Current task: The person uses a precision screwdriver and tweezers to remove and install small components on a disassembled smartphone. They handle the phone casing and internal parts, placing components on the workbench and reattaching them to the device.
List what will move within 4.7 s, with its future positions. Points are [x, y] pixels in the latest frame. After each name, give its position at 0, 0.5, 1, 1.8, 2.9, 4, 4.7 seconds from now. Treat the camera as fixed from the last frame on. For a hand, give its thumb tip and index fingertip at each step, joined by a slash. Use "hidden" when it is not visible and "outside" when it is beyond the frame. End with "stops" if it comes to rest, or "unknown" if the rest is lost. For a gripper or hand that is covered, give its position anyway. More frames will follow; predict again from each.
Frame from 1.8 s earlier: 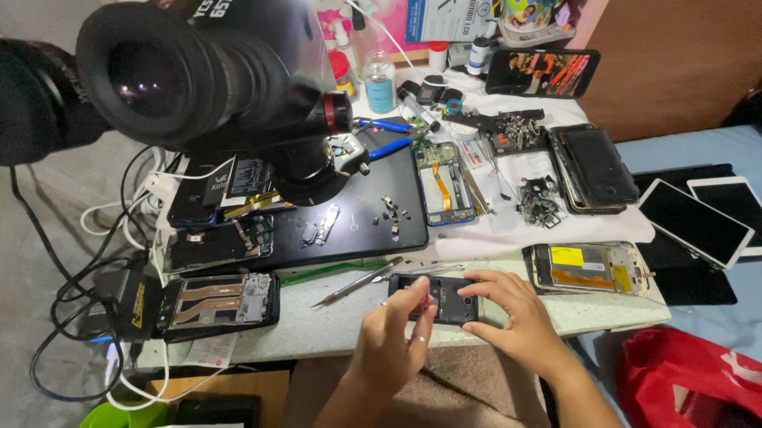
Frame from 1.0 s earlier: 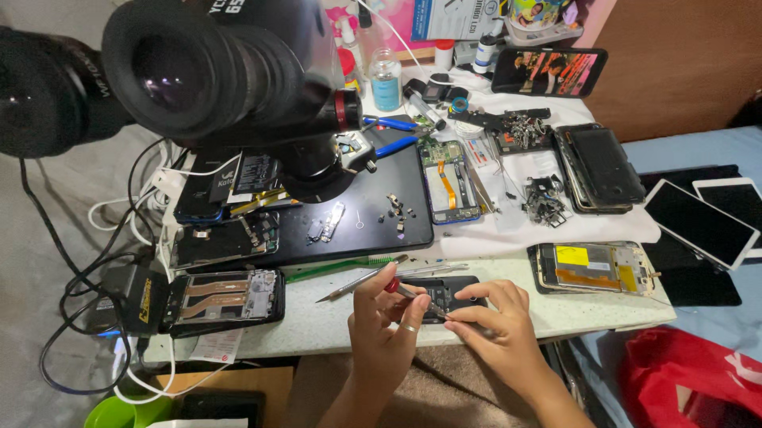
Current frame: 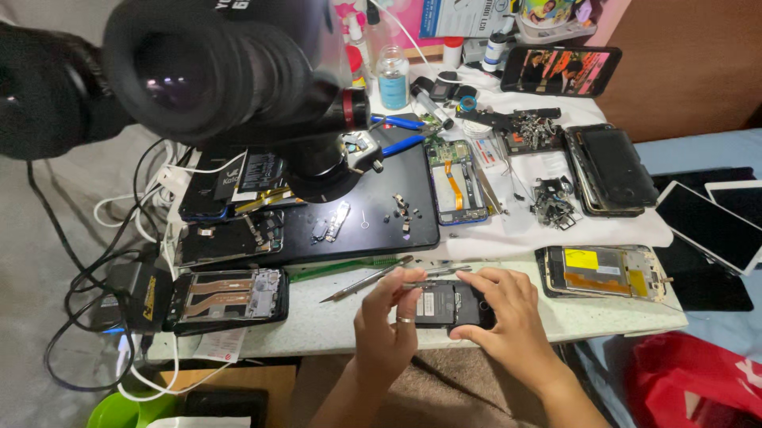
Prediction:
small black smartphone: [448, 304] [458, 303] [453, 304] [461, 308] [463, 309] [464, 309] [466, 303]
red-capped precision screwdriver: [419, 284] [433, 282] [392, 284] [412, 320] [395, 297] [368, 300] [352, 305]
left hand: [415, 293]/[399, 270] [442, 290]/[438, 274] [389, 297]/[379, 276] [421, 331]/[418, 311] [402, 307]/[402, 294] [370, 313]/[386, 291] [408, 279]/[416, 265]
right hand: [452, 335]/[464, 274] [453, 334]/[472, 271] [459, 336]/[467, 281] [470, 340]/[468, 285] [470, 342]/[475, 286] [470, 337]/[478, 286] [474, 328]/[483, 283]

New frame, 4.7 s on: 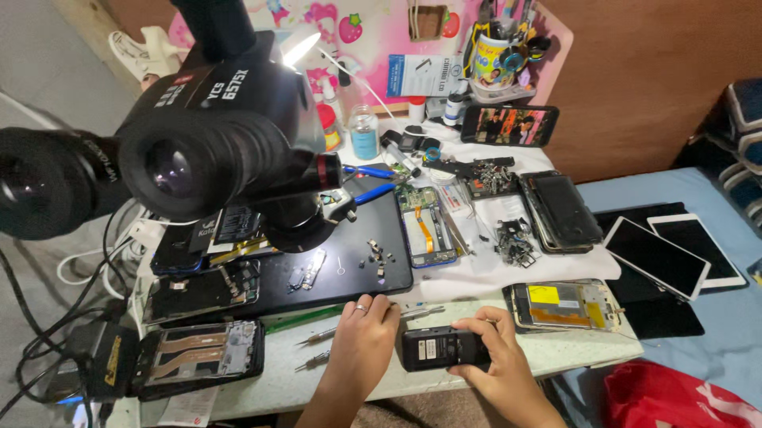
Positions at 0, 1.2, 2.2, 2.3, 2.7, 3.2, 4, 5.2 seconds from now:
small black smartphone: [444, 348] [447, 343] [454, 346] [464, 342] [467, 353] [461, 355] [452, 332] [449, 331]
thin metal pry tool: [412, 314] [364, 342] [406, 396] [416, 410] [425, 369] [376, 360] [396, 354] [390, 367]
left hand: [387, 328]/[394, 313] [383, 343]/[377, 334] [426, 381]/[422, 382] [439, 388]/[433, 385] [444, 367]/[442, 361] [406, 357]/[399, 355] [425, 344]/[414, 344] [424, 350]/[412, 355]
right hand: [453, 373]/[458, 327] [454, 367]/[460, 322] [482, 356]/[477, 329] [482, 348]/[479, 337] [480, 337]/[472, 307] [473, 355]/[468, 334] [451, 344]/[455, 332] [462, 316]/[465, 337]

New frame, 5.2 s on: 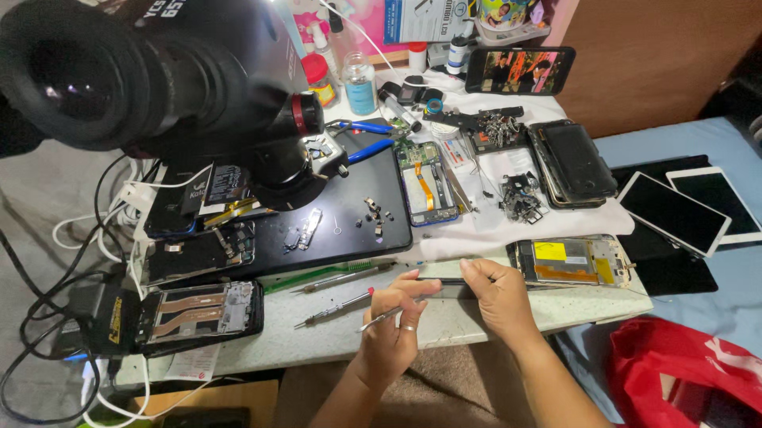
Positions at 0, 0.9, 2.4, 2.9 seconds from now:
small black smartphone: [450, 281] [447, 301] [448, 268] [467, 273]
thin metal pry tool: [387, 315] [399, 338] [381, 255] [384, 250]
left hand: [422, 299]/[409, 303] [426, 306]/[419, 315] [413, 257]/[403, 250] [409, 251]/[398, 242]
right hand: [464, 266]/[467, 288] [466, 265]/[480, 295] [432, 296]/[458, 239] [461, 276]/[472, 230]

